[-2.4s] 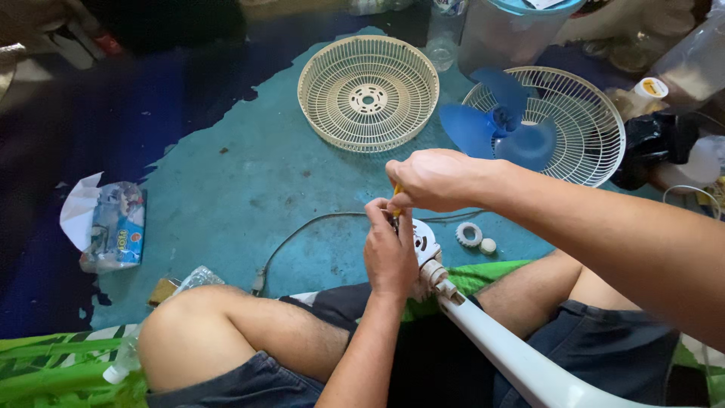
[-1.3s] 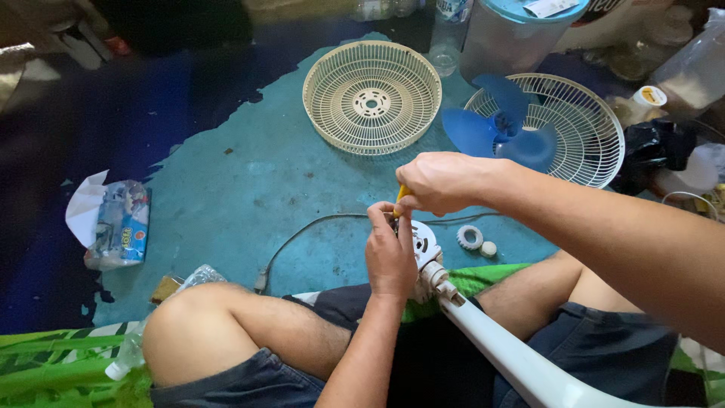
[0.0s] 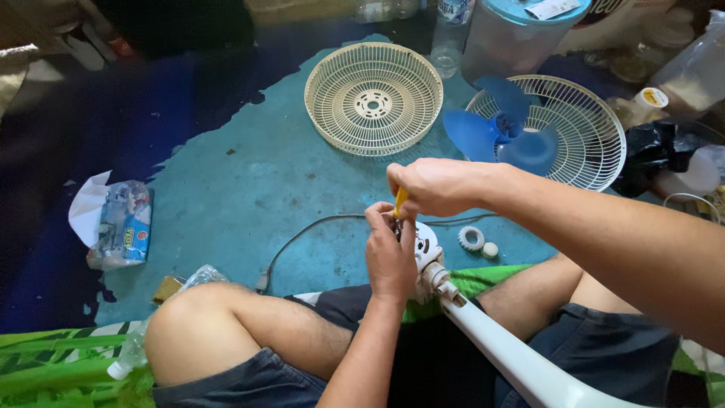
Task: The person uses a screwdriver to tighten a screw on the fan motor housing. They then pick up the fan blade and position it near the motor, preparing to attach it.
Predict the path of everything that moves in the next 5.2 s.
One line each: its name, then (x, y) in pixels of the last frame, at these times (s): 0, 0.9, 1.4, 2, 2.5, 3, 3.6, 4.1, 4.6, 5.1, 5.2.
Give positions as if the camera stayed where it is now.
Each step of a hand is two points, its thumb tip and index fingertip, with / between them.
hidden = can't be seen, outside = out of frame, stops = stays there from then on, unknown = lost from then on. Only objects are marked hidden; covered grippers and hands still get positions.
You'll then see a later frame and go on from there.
right hand: (401, 216)/(400, 190) (397, 217)/(408, 197) (399, 215)/(399, 193) (401, 220)/(412, 201) (409, 210)/(405, 198) (393, 210)/(419, 194) (390, 214)/(405, 191) (401, 214)/(400, 194) (399, 207)/(423, 195) (405, 214)/(402, 195) (403, 213)/(402, 194)

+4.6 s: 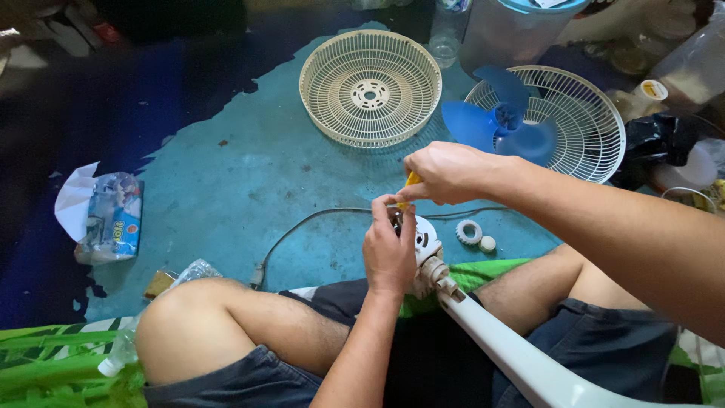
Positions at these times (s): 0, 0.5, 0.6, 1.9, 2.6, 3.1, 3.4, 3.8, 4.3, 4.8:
right hand: (398, 201)/(423, 188) (405, 208)/(402, 188) (402, 206)/(401, 187) (392, 206)/(404, 184) (391, 209)/(400, 189) (388, 200)/(402, 177) (400, 192)/(419, 178) (398, 189)/(429, 189) (394, 205)/(412, 189) (393, 210)/(399, 189)

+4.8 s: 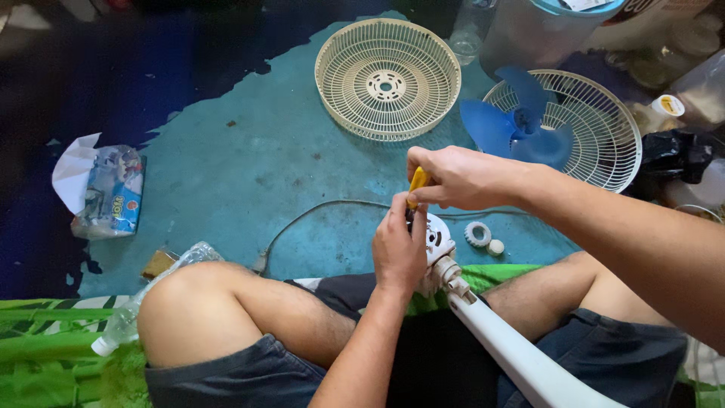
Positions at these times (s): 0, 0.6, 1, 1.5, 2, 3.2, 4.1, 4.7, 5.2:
yellow-handled screwdriver: (416, 187) (411, 191) (396, 196) (416, 191) (414, 183) (409, 182) (406, 185) (404, 184) (412, 187)
left hand: (422, 204)/(415, 199) (419, 205)/(413, 197) (421, 209)/(404, 192) (435, 207)/(411, 198) (442, 226)/(412, 200) (412, 205)/(406, 202) (411, 205)/(405, 208) (420, 190)/(414, 187) (422, 190)/(415, 187)
right hand: (411, 202)/(418, 181) (408, 198)/(410, 178) (392, 212)/(409, 188) (407, 201)/(417, 186) (400, 189)/(424, 171) (403, 184)/(406, 161) (409, 170)/(414, 158) (401, 175)/(416, 161) (407, 176)/(403, 153)

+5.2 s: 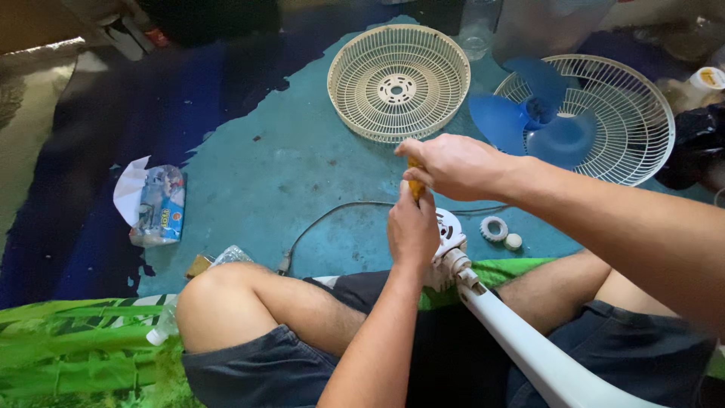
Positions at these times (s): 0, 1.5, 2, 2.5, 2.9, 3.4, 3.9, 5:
white fan body with motor and base: (517, 335) (523, 339) (521, 338) (521, 337) (522, 337) (521, 338) (523, 338) (498, 305)
left hand: (426, 187)/(420, 184) (428, 189)/(421, 188) (426, 186)/(419, 188) (426, 186)/(419, 186) (427, 186)/(422, 192) (428, 190)/(414, 181) (430, 191)/(415, 187) (452, 274)/(423, 264)
right hand: (407, 174)/(403, 153) (414, 184)/(413, 166) (409, 180)/(411, 170) (407, 172)/(426, 167) (417, 178)/(408, 163) (405, 174)/(422, 160) (409, 176)/(418, 168) (407, 177)/(423, 174)

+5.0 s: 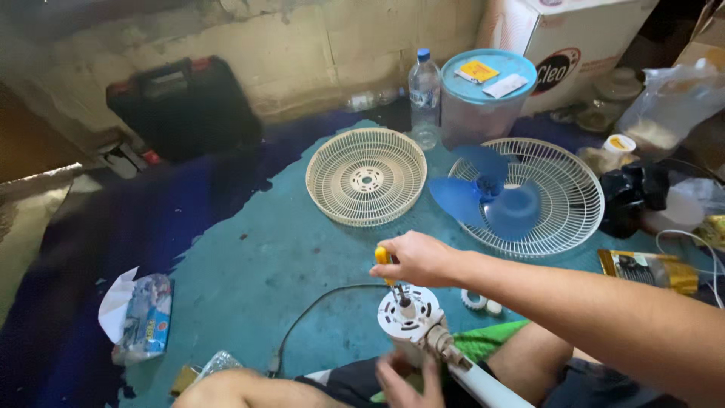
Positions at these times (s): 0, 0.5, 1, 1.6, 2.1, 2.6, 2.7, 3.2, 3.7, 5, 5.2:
yellow-handled screwdriver: (386, 270) (394, 277) (399, 249) (516, 117) hidden hidden hidden (465, 245) (457, 253) (487, 245) (492, 248)
white fan body with motor and base: (487, 388) (497, 389) (498, 382) (493, 263) (389, 237) (347, 250) (347, 245) (306, 219) (291, 214) (302, 224) (304, 227)
left hand: (437, 360)/(409, 353) (505, 383)/(439, 380) (492, 354)/(466, 347) (435, 192)/(434, 199) (332, 155)/(313, 149) (314, 166)/(287, 141) (313, 164)/(288, 138) (282, 166)/(267, 147) (283, 190)/(270, 170) (325, 254)/(278, 242) (317, 306)/(288, 309)
right hand: (373, 274)/(387, 268) (384, 292)/(395, 284) (395, 275)/(394, 266) (536, 105)/(495, 110) (514, 278)/(493, 278) (421, 322)/(411, 315) (412, 317)/(404, 306) (470, 253)/(467, 241) (452, 258)/(451, 248) (474, 247)/(483, 242) (478, 252)/(485, 245)

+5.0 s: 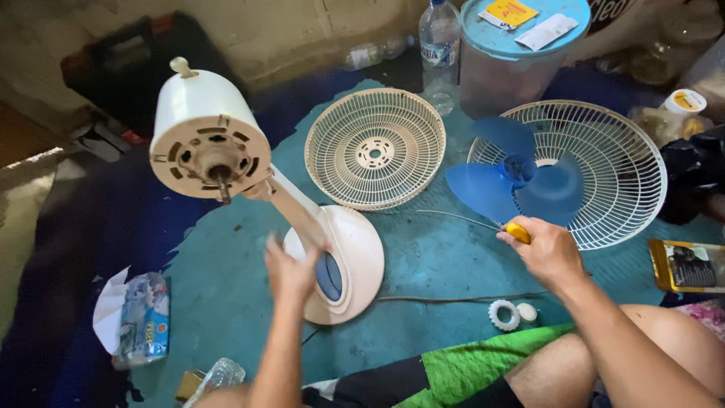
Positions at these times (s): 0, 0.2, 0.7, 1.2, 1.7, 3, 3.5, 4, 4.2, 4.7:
yellow-handled screwdriver: (513, 231) (518, 235) (518, 244) (507, 258) (495, 251) (399, 289) stops
white fan body with motor and base: (297, 212) (300, 212) (302, 201) (302, 201) (302, 201) (302, 201) (315, 208) (311, 214) (311, 212) (315, 208)
gray power cord: (436, 300) (436, 300) (436, 300) (436, 300) (407, 266) (407, 235) (315, 244) (174, 181) (102, 150) (138, 243)
left hand: (324, 246)/(271, 233) (319, 299)/(289, 301) (326, 339)/(322, 327) (356, 338)/(361, 340) (393, 294)/(408, 291) (371, 273)/(370, 264) (366, 289)/(328, 261) (368, 292)/(325, 261) (371, 293)/(328, 260) (369, 289)/(328, 253)
right hand: (498, 236)/(508, 227) (503, 240)/(510, 232) (507, 248)/(507, 233) (507, 258)/(489, 235) (476, 254)/(469, 229) (389, 221)/(387, 219) outside outside (126, 72)/(106, 71) (56, 147)/(34, 135)

